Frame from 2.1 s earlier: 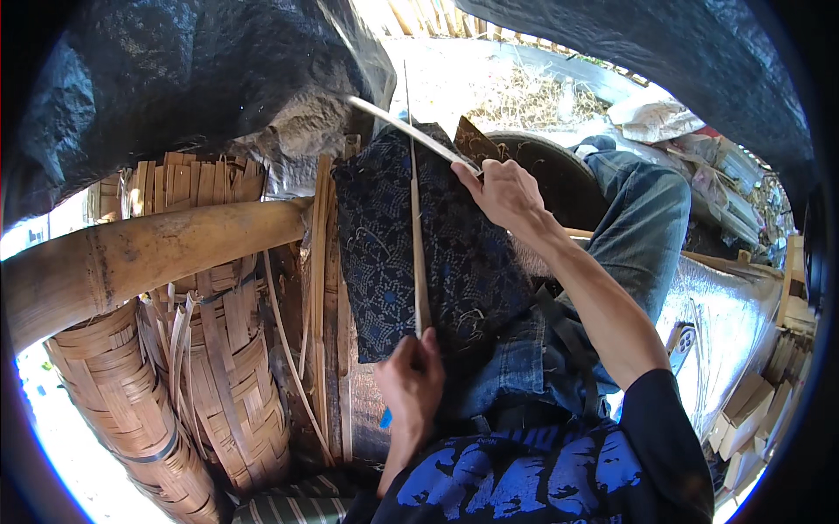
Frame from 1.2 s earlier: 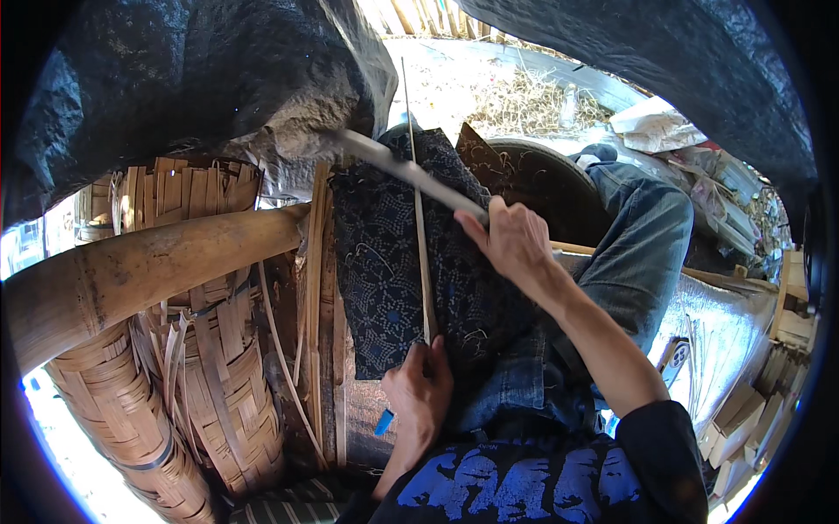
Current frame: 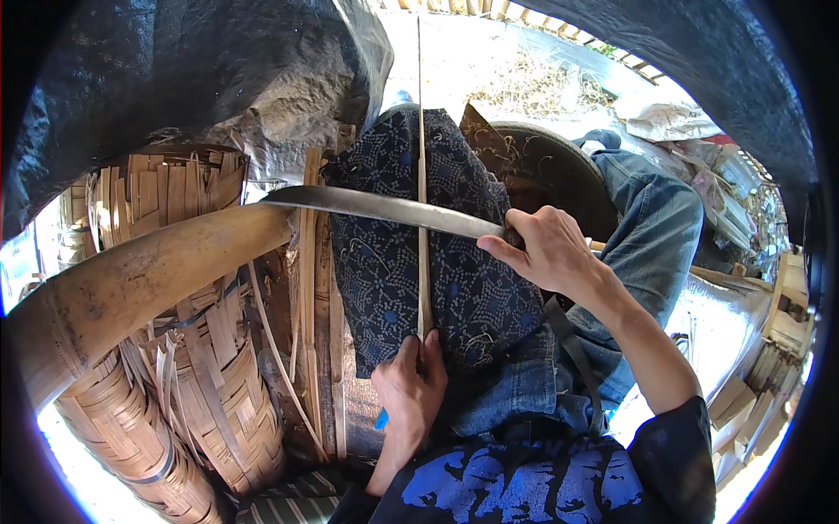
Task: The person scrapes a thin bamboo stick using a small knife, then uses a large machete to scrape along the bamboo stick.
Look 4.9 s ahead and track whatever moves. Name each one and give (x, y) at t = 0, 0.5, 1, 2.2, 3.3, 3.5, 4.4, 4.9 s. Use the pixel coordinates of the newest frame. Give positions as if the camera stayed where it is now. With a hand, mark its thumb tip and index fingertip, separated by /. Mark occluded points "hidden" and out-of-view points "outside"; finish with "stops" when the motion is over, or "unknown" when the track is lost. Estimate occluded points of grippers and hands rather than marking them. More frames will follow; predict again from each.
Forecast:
long steel machete: (409, 212) (408, 207) (420, 131) (418, 146) (413, 143) (415, 186) (400, 149) (419, 226)
thin tapered bamboo stick: (423, 229) (425, 230) (423, 222) (426, 225) (414, 231) (411, 238) (409, 242) (431, 245)
left hand: (429, 333)/(420, 365) (434, 338)/(425, 368) (435, 343)/(426, 375) (434, 349)/(426, 380) (421, 347)/(424, 380) (397, 333)/(411, 372) (404, 356)/(418, 392) (418, 316)/(431, 356)
right hand: (480, 244)/(527, 249) (471, 243)/(525, 249) (467, 174)/(507, 202) (479, 201)/(512, 228) (466, 191)/(500, 217) (487, 237)/(522, 260) (453, 185)/(496, 201) (500, 278)/(534, 288)

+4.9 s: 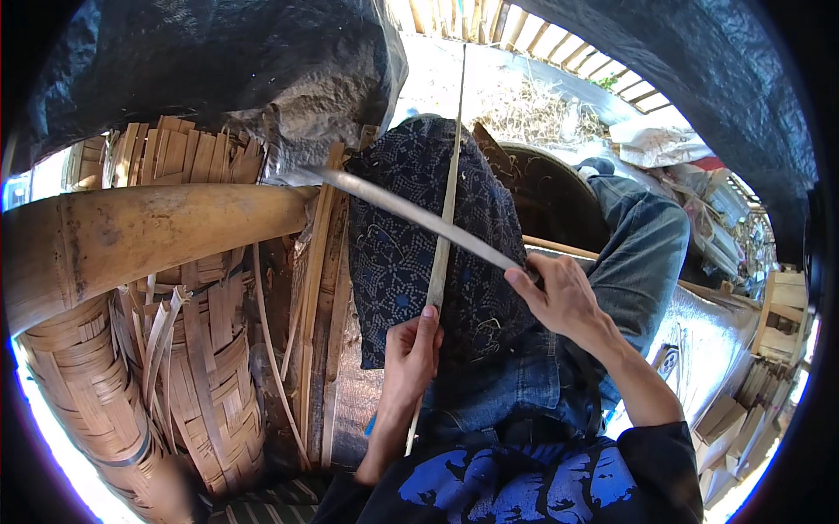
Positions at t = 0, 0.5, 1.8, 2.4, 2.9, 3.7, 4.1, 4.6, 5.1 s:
long steel machete: (433, 221) (424, 244) (423, 218) (409, 178) (433, 125) (445, 167) (430, 169) (420, 228) (409, 192)
thin tapered bamboo stick: (444, 238) (442, 236) (433, 238) (431, 237) (438, 240) (460, 237) (425, 232) (433, 221) (432, 227)
left hand: (428, 305)/(437, 347) (430, 317)/(439, 357) (408, 308)/(418, 344) (413, 324)/(423, 359) (417, 349)/(425, 387) (451, 332)/(440, 363) (428, 290)/(418, 326) (437, 283)/(431, 312) (435, 285)/(424, 315)
right hand: (507, 272)/(536, 286) (490, 291)/(532, 294) (490, 263)/(526, 276) (458, 216)/(501, 225) (469, 164)/(500, 187) (494, 215)/(530, 230) (495, 216)/(525, 237) (482, 272)/(526, 279) (467, 235)/(511, 254)

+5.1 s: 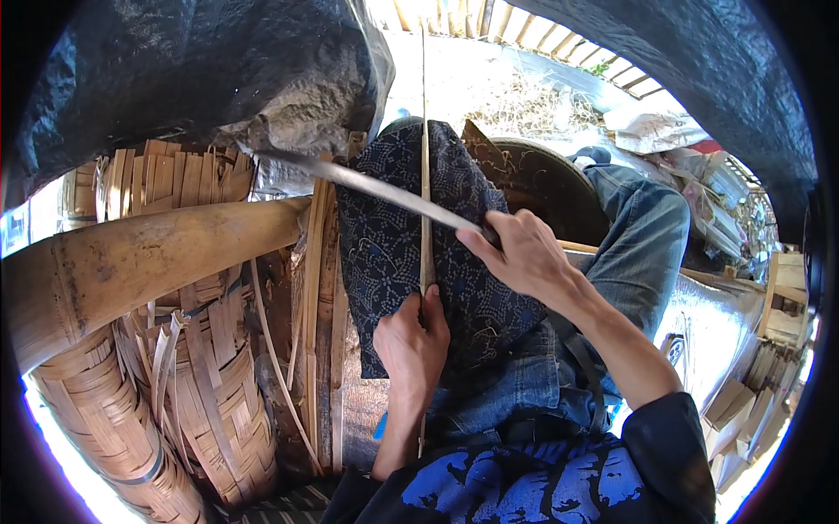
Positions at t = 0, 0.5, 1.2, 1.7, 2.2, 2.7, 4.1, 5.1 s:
long steel machete: (400, 196) (411, 231) (424, 138) (418, 210) (407, 179) (417, 107) (417, 122) (408, 173)
left hand: (432, 289)/(422, 320) (437, 289)/(432, 319) (443, 299)/(436, 328) (433, 300)/(428, 330) (432, 312)/(427, 342) (422, 330)/(420, 364) (411, 342)/(417, 378) (410, 343)/(421, 381)
right hand: (462, 237)/(508, 253) (475, 273)/(518, 277) (456, 179)/(488, 193) (480, 241)/(523, 250) (451, 208)/(498, 223) (479, 165)/(506, 192) (458, 161)/(490, 189) (468, 215)/(473, 202)

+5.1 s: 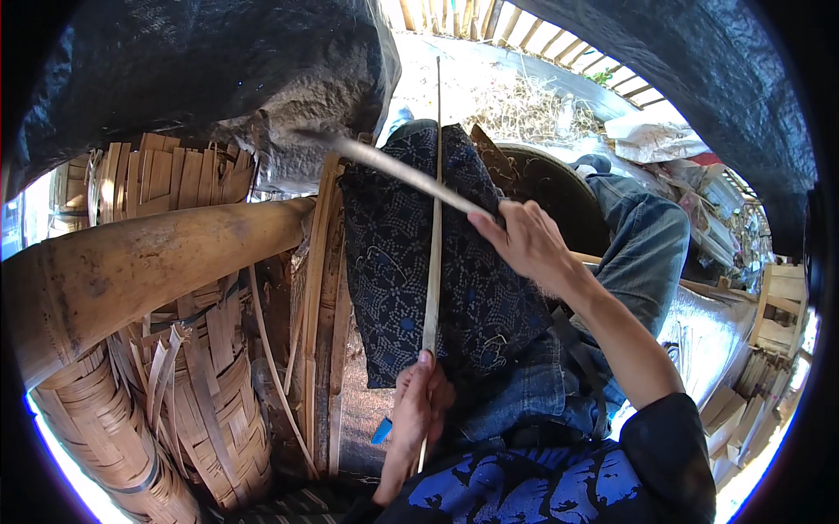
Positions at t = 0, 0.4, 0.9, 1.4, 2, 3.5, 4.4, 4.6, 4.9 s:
long steel machete: (419, 179) (442, 160) (442, 235) (448, 150) (442, 227) (467, 151) (431, 222) (430, 241) (435, 228)
thin tapered bamboo stick: (435, 249) (438, 241) (450, 225) (459, 243) (452, 220) (470, 231) (438, 246) (437, 260) (438, 247)
left hand: (419, 353)/(429, 391) (436, 332)/(437, 366) (447, 331)/(439, 360) (454, 344)/(444, 372) (451, 320)/(442, 345) (462, 324)/(451, 350) (428, 325)/(432, 367) stops
right hand: (478, 225)/(483, 211) (508, 221)/(537, 239) (505, 275)/(548, 277) (488, 187)/(520, 209) (506, 273)/(546, 281) (508, 189)/(542, 210) (499, 266)/(535, 262) (499, 280)/(531, 271) (504, 263)/(538, 265)

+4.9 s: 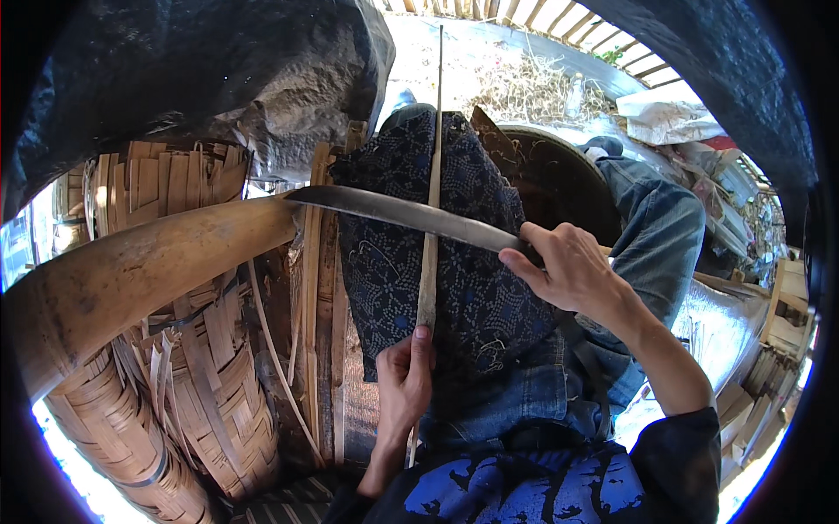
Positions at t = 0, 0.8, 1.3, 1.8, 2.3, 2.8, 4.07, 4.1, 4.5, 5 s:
long steel machete: (427, 219) (420, 205) (419, 233) (411, 240) (427, 119) (425, 221) (425, 203) (425, 203) (415, 142) (428, 214)
left hand: (419, 327)/(426, 368) (423, 368)/(427, 403) (409, 337)/(420, 383) (401, 340)/(416, 380) (403, 354)/(417, 397) (400, 345)/(414, 385) unknown
right hand: (501, 256)/(539, 257) (484, 238)/(529, 238) (501, 275)/(537, 281) (485, 283)/(528, 289) (471, 169)/(501, 192) (501, 259)/(533, 269) (490, 237)/(530, 240) (489, 237)/(523, 235) (477, 185)/(478, 169) (497, 249)/(540, 256)

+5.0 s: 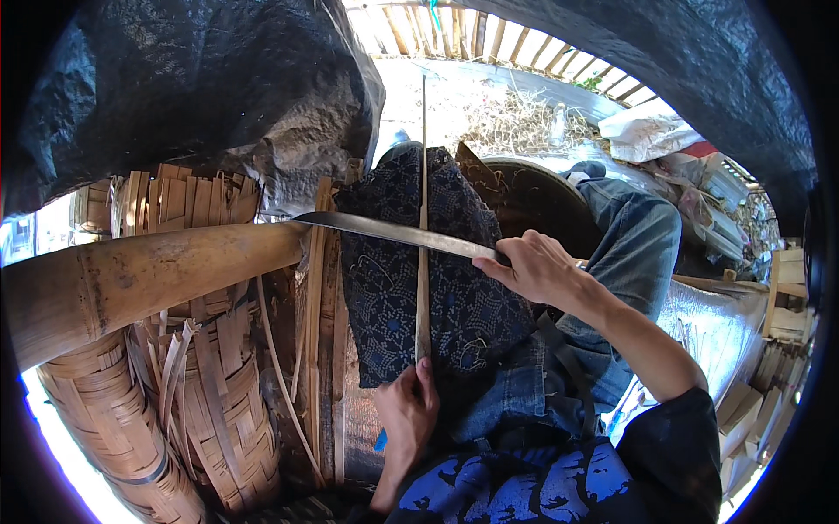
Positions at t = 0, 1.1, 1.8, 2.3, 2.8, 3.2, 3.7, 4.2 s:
long steel machete: (417, 236) (414, 160) (427, 225) (423, 236) (420, 223) (414, 182) (425, 212) (415, 265)
left hand: (422, 360)/(422, 389) (421, 378)/(424, 400) (437, 362)/(428, 384) (418, 347)/(421, 378) (434, 347)/(429, 372) (439, 360)/(435, 383) (410, 349)/(423, 389) (427, 327)/(426, 355)
right hand: (477, 263)/(518, 269) (463, 200)/(489, 228) (486, 253)/(504, 247) (483, 263)/(514, 278) (483, 257)/(497, 253) (463, 220)/(453, 197) (498, 258)/(520, 282) (477, 296)/(518, 303)

